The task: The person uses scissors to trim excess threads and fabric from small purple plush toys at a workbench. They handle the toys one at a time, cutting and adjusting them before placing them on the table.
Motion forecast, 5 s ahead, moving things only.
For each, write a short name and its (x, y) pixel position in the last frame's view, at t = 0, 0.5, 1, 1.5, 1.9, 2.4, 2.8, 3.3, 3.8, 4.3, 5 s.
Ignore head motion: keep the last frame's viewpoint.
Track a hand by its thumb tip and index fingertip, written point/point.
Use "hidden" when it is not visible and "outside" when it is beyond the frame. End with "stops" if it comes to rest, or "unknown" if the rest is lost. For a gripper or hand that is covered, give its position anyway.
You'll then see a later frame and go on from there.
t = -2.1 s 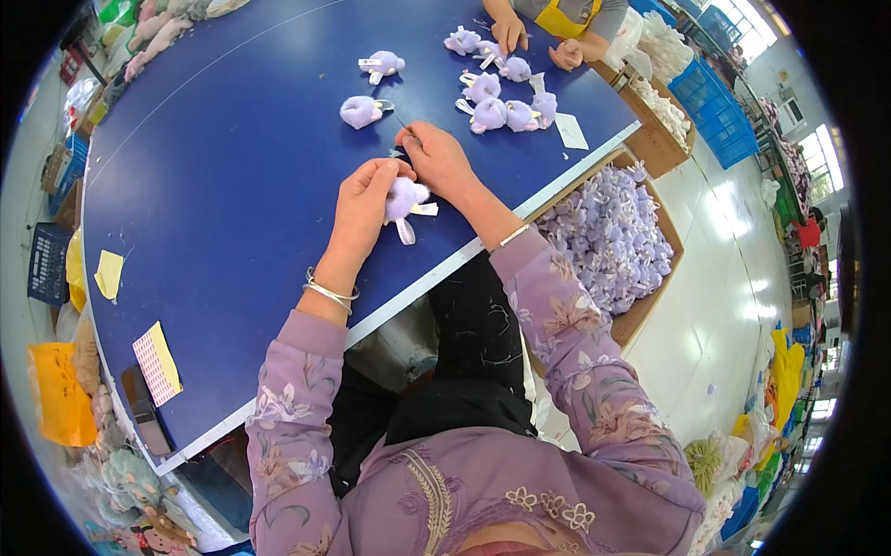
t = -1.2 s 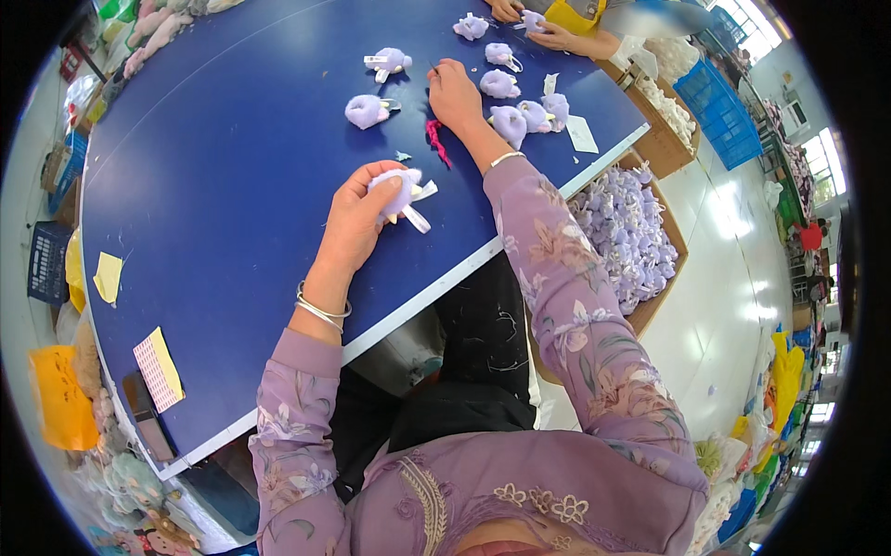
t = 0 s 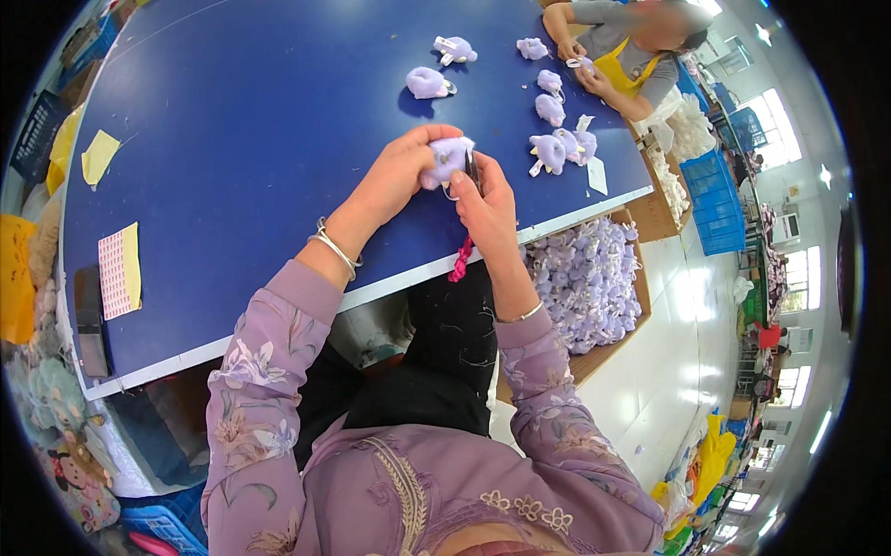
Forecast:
thread snips with pink cord: (473, 170) (490, 171) (550, 209) (511, 200) (563, 153) (586, 76) (568, 66) (565, 60) (433, 75) (439, 85) (440, 85)
small purple plush toy: (445, 160) (460, 173) (558, 173) hidden hidden hidden hidden hidden hidden hidden hidden
small purple plush toy: (426, 83) (426, 83) (426, 83) (436, 94) (438, 102) (430, 101) (424, 101) (427, 99) (407, 84) (420, 81) (422, 83)
left hand: (431, 158)/(457, 136) (454, 163)/(466, 149) (447, 146)/(448, 129) (433, 107)/(435, 77) (446, 111)/(437, 93) (431, 106)/(426, 89) (424, 106)/(420, 89) (427, 104)/(421, 85) (411, 95)/(405, 76) (416, 86)/(419, 79) (415, 87)/(418, 82)
right hand: (456, 173)/(459, 159) (468, 169)/(467, 170) (578, 186)/(541, 176) (499, 191)/(495, 192) (551, 147)/(535, 151) (577, 78)/(585, 68) (562, 78)/(574, 73) (558, 63)/(568, 59) (430, 74)/(422, 84) (429, 80)/(424, 88) (429, 80)/(427, 90)

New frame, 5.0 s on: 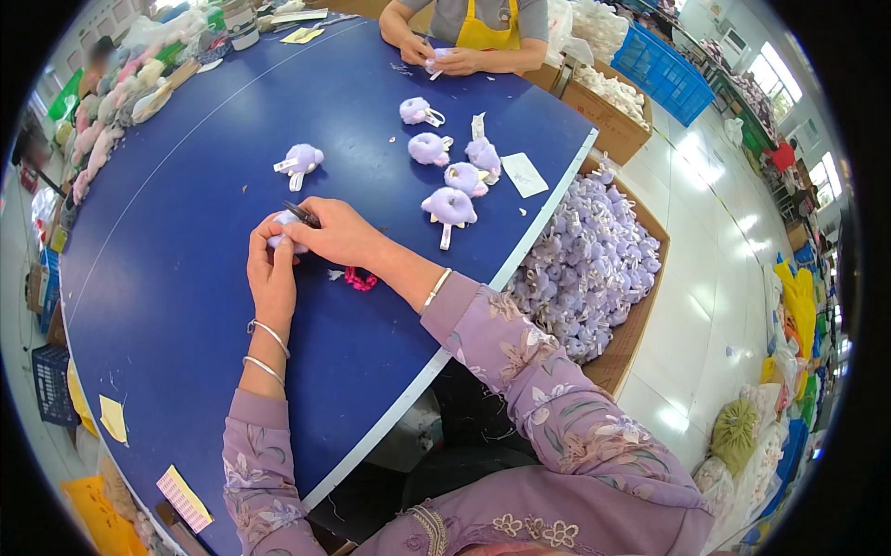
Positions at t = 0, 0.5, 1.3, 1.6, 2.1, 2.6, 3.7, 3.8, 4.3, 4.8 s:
thread snips with pink cord: (303, 215) (304, 215) (351, 260) (352, 271) (368, 284) (397, 251) (376, 273) (369, 281) (332, 296) (338, 286)
small purple plush toy: (285, 231) (285, 229) (330, 293) (328, 308) (316, 310) (317, 311) (312, 304) (308, 301) (303, 300) (316, 302)
left hand: (284, 236)/(285, 227) (288, 239)/(284, 224) (309, 296)/(323, 249) (334, 324)/(319, 271) (327, 315)/(313, 274) (329, 320)/(311, 273) (331, 312)/(308, 274) (327, 309)/(301, 271) (325, 307)/(294, 272) (333, 310)/(304, 273)
right hand: (286, 227)/(300, 225) (289, 227)/(297, 225) (338, 278)/(336, 270) (336, 289)/(335, 281) (338, 299)/(332, 280) (366, 255)/(372, 274) (361, 260)/(355, 275) (358, 270)/(353, 283) (332, 301)/(342, 307) (340, 286)/(347, 298)

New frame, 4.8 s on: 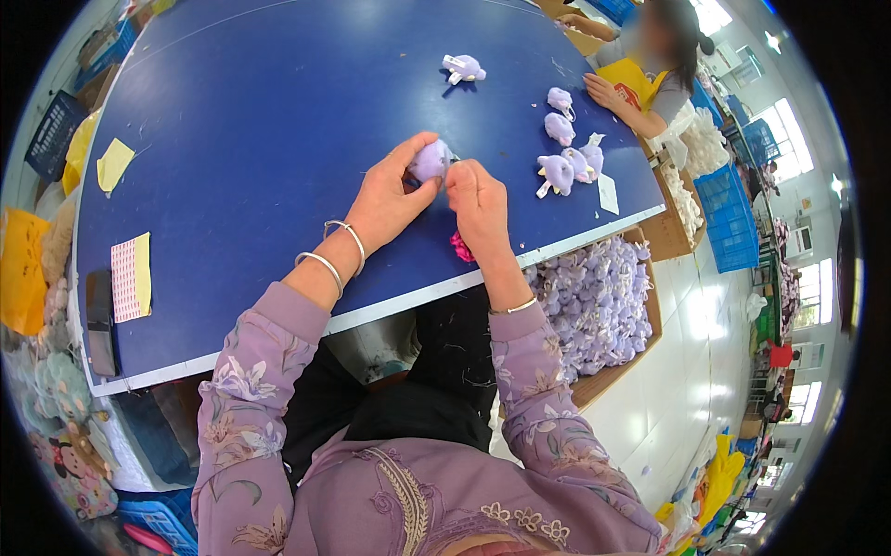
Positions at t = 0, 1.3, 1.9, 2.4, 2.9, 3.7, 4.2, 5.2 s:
thread snips with pink cord: (451, 164) (560, 211) (465, 155) (475, 175) (470, 186) (471, 186) (605, 195) (494, 172)
small purple plush toy: (555, 172) (511, 188) (406, 183) (417, 213) (418, 218) (425, 217) (427, 188) (453, 188)
small purple plush toy: (576, 164) (517, 186) (443, 161) (448, 178) (448, 187) (446, 190) (680, 243) hidden
left hand: (432, 180)/(430, 138) (505, 198)/(526, 167) (421, 166)/(413, 166) (425, 195)/(415, 200) (421, 199)/(409, 205) (427, 191)/(416, 200) (401, 132)/(430, 166) (428, 165)/(439, 174)
right hand: (458, 164)/(447, 180) (547, 197)/(536, 197) (432, 170)/(439, 148) (438, 190)/(443, 172) (436, 200)/(445, 189) (462, 177)/(445, 179) (624, 198)/(585, 157) (477, 170)/(466, 172)

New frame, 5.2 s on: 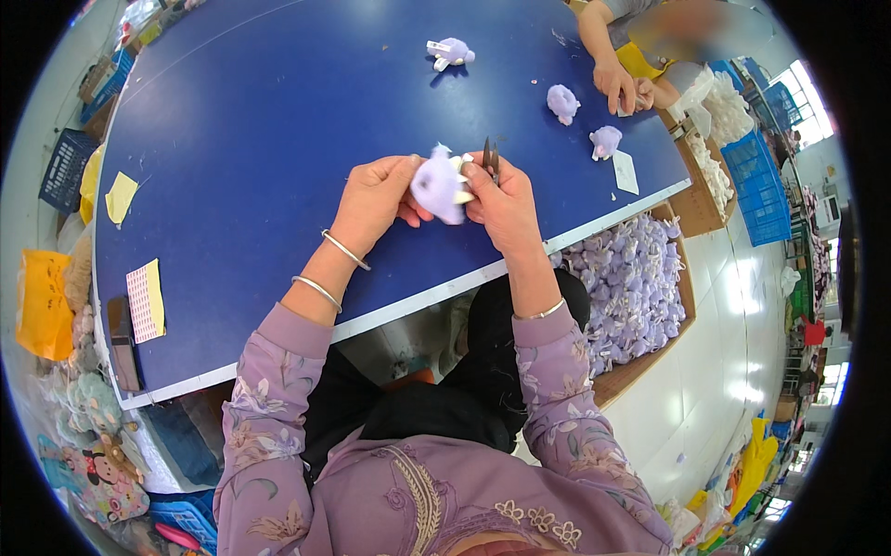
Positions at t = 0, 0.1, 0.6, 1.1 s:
thread snips with pink cord: (490, 161) (502, 157) (526, 158) (544, 150)
small purple plush toy: (451, 51) (451, 51) (451, 51) (483, 123)
left hand: (416, 162)/(432, 169) (409, 153)/(428, 164) (444, 84)/(430, 46) (481, 116)/(495, 117)
right hand: (470, 161)/(460, 164) (497, 152)/(483, 153) (511, 149)/(498, 152) (528, 144)/(513, 146)

